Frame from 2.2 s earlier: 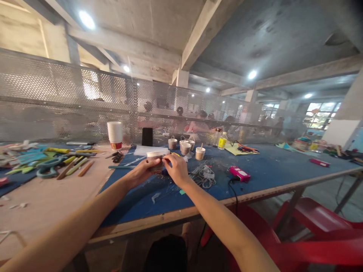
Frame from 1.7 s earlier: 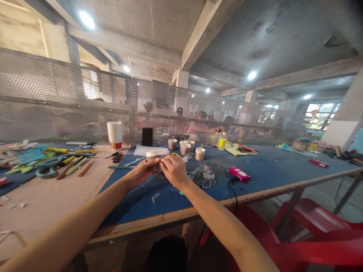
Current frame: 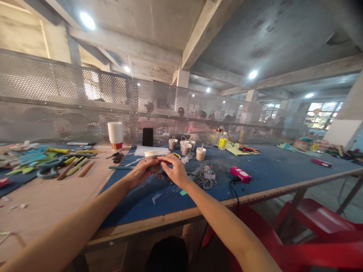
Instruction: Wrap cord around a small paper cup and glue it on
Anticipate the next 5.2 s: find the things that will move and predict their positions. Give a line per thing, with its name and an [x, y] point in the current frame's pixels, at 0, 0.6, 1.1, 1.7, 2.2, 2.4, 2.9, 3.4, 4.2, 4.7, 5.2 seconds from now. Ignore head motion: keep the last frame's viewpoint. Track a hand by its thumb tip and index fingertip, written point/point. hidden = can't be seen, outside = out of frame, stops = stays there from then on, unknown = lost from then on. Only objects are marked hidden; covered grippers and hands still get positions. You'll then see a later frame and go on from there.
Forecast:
blue hot glue gun: [166, 173] [172, 172] [181, 150] [176, 157] stops
right hand: [162, 162]/[157, 159] [175, 175]/[182, 177] [182, 155]/[182, 157] [175, 164]/[172, 162] [172, 165]/[173, 165] [171, 166]/[172, 166] [171, 166]/[174, 165] [172, 166]/[174, 165] [173, 165]/[175, 163] stops

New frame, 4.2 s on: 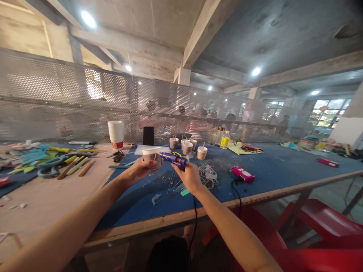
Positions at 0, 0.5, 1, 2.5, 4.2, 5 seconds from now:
blue hot glue gun: [176, 160] [176, 159] [176, 159] [172, 167] [173, 173] [173, 173]
right hand: [173, 165]/[176, 163] [173, 164]/[176, 163] [174, 164]/[177, 162] [172, 169]/[178, 175] [164, 153]/[165, 154] [165, 154]/[165, 155]

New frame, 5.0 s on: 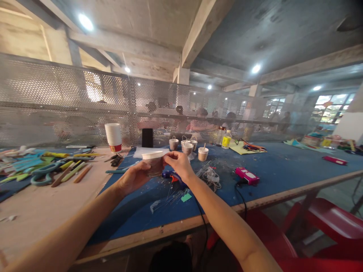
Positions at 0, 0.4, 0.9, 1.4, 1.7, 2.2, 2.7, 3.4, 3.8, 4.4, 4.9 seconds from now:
small paper cup: [153, 163] [153, 164] [152, 164] [153, 163] [154, 163] [154, 163] [139, 172] [139, 179] [138, 183] stops
left hand: [151, 166]/[164, 158] [151, 166]/[165, 159] [148, 165]/[161, 157] [149, 163]/[160, 157] [152, 162]/[162, 157] [157, 164]/[162, 159] [147, 172]/[144, 168] unknown
right hand: [164, 157]/[164, 159] [162, 158]/[164, 159] [165, 154]/[166, 158] [161, 158]/[164, 157] [161, 158]/[164, 156] [168, 155]/[169, 157] [203, 169]/[200, 168] [204, 185]/[204, 187] [203, 185]/[203, 188] [206, 181]/[204, 184] [203, 185]/[204, 187]

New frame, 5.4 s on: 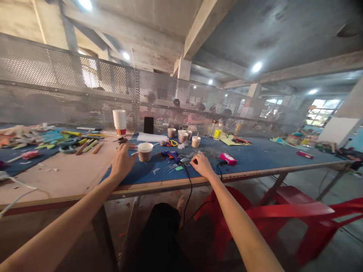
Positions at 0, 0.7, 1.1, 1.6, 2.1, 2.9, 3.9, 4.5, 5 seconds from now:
bundle of grey-white cord: [189, 160] [189, 160] [189, 160] [190, 159] [195, 159] [198, 155] [170, 157] [195, 153] [123, 147]
left hand: [138, 152]/[137, 150] [135, 149]/[132, 150] [129, 147]/[127, 151] [149, 150]/[149, 148] [185, 148]/[182, 149] [162, 118]/[160, 120] [166, 118]/[171, 108] [123, 109]/[124, 98] [132, 117]/[137, 108]
right hand: [192, 162]/[193, 163] [191, 162]/[192, 163] [191, 162]/[192, 163] [191, 157]/[192, 159] [187, 146]/[189, 148] [200, 147]/[197, 148] [171, 134]/[165, 138] [198, 142]/[196, 144] [199, 138]/[194, 142]

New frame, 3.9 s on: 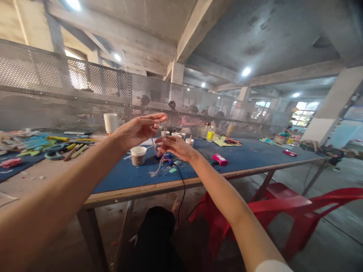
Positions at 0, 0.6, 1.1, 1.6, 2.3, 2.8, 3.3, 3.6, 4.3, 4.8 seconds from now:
bundle of grey-white cord: [161, 160] [186, 155] [116, 152] [157, 159] [176, 163] [181, 154] [186, 153] [183, 153] [179, 153] [175, 166]
left hand: [158, 123]/[163, 114] [116, 114]/[116, 103] [125, 121]/[129, 113] [168, 139]/[168, 137] [164, 153]/[167, 149] [185, 151]/[182, 154] [178, 154]/[177, 155] [180, 143]/[177, 143] [169, 136]/[166, 135] [183, 136]/[179, 137]
right hand: [163, 137]/[157, 142] [190, 145]/[189, 147] [192, 140]/[187, 144] [167, 130]/[158, 132] [195, 159]/[193, 158] [187, 144]/[186, 145] [203, 130]/[202, 130] [204, 132]/[203, 136] [214, 141]/[213, 143] [191, 136]/[190, 135]

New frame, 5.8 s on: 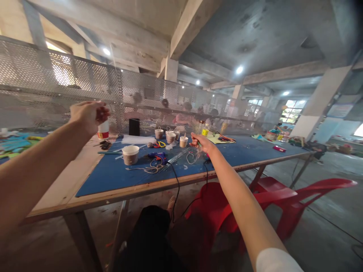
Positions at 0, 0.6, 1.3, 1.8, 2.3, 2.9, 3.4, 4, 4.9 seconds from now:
bundle of grey-white cord: [190, 155] [173, 154] [135, 155] [156, 154] [152, 152] [139, 152] [129, 145] [148, 152] [156, 163]
left hand: [110, 106]/[108, 106] [169, 133]/[168, 131] [89, 91]/[88, 87] [158, 123]/[158, 122] [156, 125]/[155, 123] [136, 107]/[135, 107] [127, 101]/[125, 102] [152, 128]/[151, 131] [136, 148]/[138, 140]
right hand: [190, 131]/[193, 138] [168, 128]/[174, 133] [192, 140]/[195, 143] [172, 126]/[174, 130] [170, 131]/[174, 136] [173, 143]/[173, 145] [146, 167]/[146, 168] [158, 132]/[155, 130] [161, 125]/[161, 133]

